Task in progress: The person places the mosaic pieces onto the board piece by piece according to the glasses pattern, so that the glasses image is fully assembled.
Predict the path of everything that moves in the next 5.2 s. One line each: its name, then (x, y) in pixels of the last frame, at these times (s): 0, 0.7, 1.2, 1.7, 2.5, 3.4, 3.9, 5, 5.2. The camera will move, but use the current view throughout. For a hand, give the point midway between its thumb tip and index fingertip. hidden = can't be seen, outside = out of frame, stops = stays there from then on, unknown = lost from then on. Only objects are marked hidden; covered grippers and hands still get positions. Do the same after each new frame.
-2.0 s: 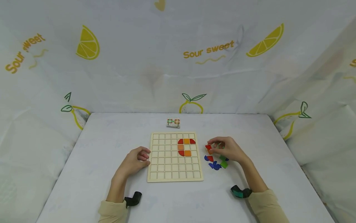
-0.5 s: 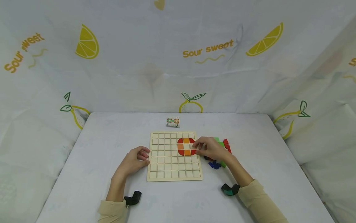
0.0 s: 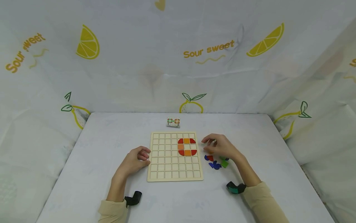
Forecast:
orange square tile: (211, 151) (211, 151) (210, 150) (199, 146) (193, 147) stops
right hand: (208, 146) (216, 150) (216, 151) (205, 147) (199, 147) (208, 155) (210, 159) (207, 158) (204, 158)

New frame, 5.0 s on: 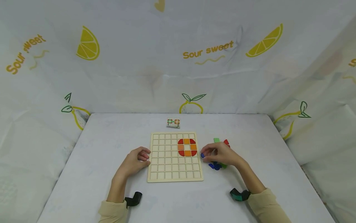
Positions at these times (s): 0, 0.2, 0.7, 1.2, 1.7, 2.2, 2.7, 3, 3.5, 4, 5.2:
blue semicircle tile: (203, 155) (200, 157) (196, 160) stops
blue semicircle tile: (211, 166) (211, 166) (211, 166) (211, 166) (211, 166) (211, 166) (211, 165) (211, 166) (209, 164) (202, 165) (194, 167)
right hand: (207, 158) (204, 158) (200, 160) (198, 159) (202, 159) (212, 166) (214, 169) (215, 169) (213, 167) (206, 169) (204, 168)

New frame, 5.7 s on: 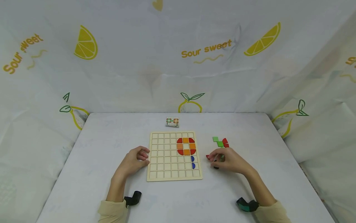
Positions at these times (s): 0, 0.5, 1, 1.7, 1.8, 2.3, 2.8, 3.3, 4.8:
blue semicircle tile: hidden (215, 166) (216, 167) (205, 167) (201, 168) (190, 173) stops
right hand: (214, 164) (220, 169) (220, 171) (209, 170) (205, 171) (193, 176) (193, 176) (196, 170) (219, 140)

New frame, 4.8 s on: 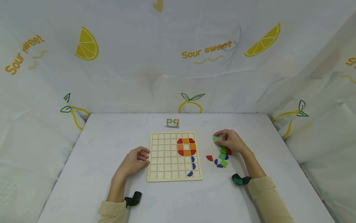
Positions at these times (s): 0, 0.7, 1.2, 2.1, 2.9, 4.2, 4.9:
light green square tile: (216, 139) (211, 139) (196, 141) (174, 147) stops
right hand: (219, 140) (216, 141) (200, 143) (177, 148) (186, 145) (225, 143) (222, 142)

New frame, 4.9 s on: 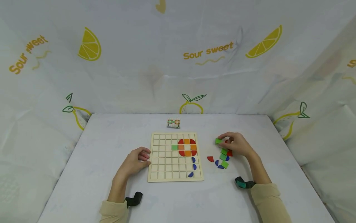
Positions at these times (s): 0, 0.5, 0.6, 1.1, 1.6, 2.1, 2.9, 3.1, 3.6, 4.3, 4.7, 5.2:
bright green square tile: (218, 141) (200, 143) (196, 144) (180, 144) (170, 145) stops
right hand: (223, 143) (205, 144) (201, 145) (184, 146) (173, 147) (172, 149) (174, 148) (177, 147) (196, 144) (214, 154) (214, 160) (214, 161)

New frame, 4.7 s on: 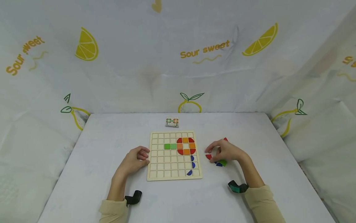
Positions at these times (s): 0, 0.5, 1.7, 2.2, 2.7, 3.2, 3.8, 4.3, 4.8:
red quarter-circle tile: (209, 157) (209, 157) (188, 142) (176, 140) (172, 140) (168, 140) stops
right hand: (212, 158) (212, 159) (190, 144) (179, 142) (175, 141) (171, 138) (168, 140) (176, 140) (194, 139)

